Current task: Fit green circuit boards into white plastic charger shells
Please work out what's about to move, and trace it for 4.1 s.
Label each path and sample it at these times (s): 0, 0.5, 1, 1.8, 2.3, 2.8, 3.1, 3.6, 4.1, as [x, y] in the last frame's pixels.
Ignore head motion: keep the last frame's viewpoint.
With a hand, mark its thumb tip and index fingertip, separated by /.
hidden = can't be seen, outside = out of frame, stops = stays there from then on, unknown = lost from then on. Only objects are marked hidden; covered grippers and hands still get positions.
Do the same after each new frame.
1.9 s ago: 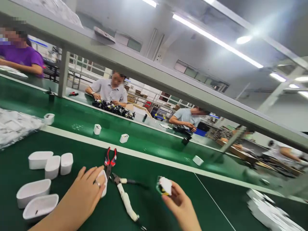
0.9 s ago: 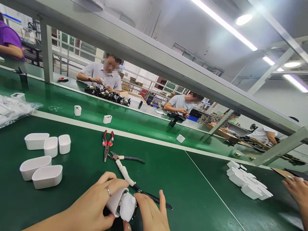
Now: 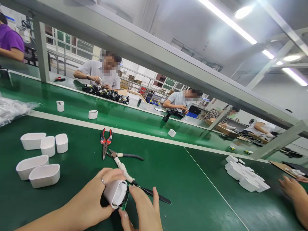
white plastic charger shell: [116, 193] [116, 197] [127, 191] [117, 195] [118, 197] [119, 199] [117, 201] stops
green circuit board with white pad: [122, 196] [118, 199] [127, 191] [112, 194] [114, 196] [117, 200] [115, 201] [111, 201] [112, 202]
left hand: [109, 202]/[125, 179] [112, 215]/[123, 175] [114, 197]/[124, 187] [106, 197]/[109, 204] [108, 189]/[105, 202] [112, 196]/[115, 199] [113, 197]/[113, 198] [110, 190]/[113, 197] [111, 193]/[113, 198]
right hand: [127, 208]/[127, 188] [119, 215]/[121, 188] [127, 203]/[131, 177] [129, 206]/[121, 179] [128, 208]/[123, 182] [128, 208]/[124, 185] [126, 208]/[121, 187] [123, 213]/[120, 187] [123, 213]/[121, 188]

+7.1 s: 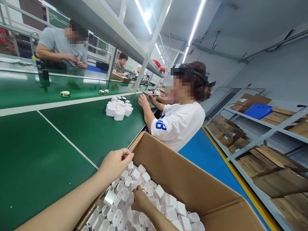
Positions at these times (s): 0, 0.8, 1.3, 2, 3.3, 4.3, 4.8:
right hand: [131, 196]/[132, 191] [117, 195]/[115, 191] [125, 205]/[122, 194] [121, 195]/[117, 192] [115, 201]/[113, 196] unknown

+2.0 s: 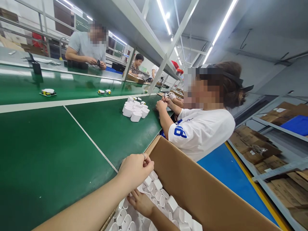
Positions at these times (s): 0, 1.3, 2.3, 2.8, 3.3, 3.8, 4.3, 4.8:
right hand: [131, 202]/[127, 197] [124, 206]/[122, 200] unknown

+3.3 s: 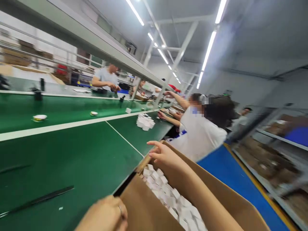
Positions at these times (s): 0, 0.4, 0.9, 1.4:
right hand: [148, 156]/[144, 147] outside/[154, 215] [154, 215]/[148, 209] [148, 217]/[137, 206]

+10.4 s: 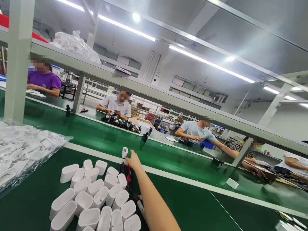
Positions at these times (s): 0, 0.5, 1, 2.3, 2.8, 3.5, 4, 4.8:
right hand: [126, 156]/[128, 153] [202, 230]/[200, 220] outside outside/[171, 230] outside/[173, 224] outside outside outside

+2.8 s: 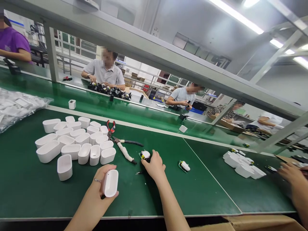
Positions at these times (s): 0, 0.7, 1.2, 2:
white plastic charger shell: [111, 184] [112, 186] [114, 189] [109, 184]
green circuit board with white pad: [145, 156] [125, 190] [120, 191] [109, 185]
black tweezers: [142, 173] [149, 169] stops
left hand: [117, 187]/[113, 168] [115, 190]/[122, 171] [115, 195]/[122, 175] [114, 195]/[117, 165]
right hand: [143, 159]/[149, 152] [135, 200]/[133, 186] [120, 196]/[121, 178] [103, 198]/[108, 189]

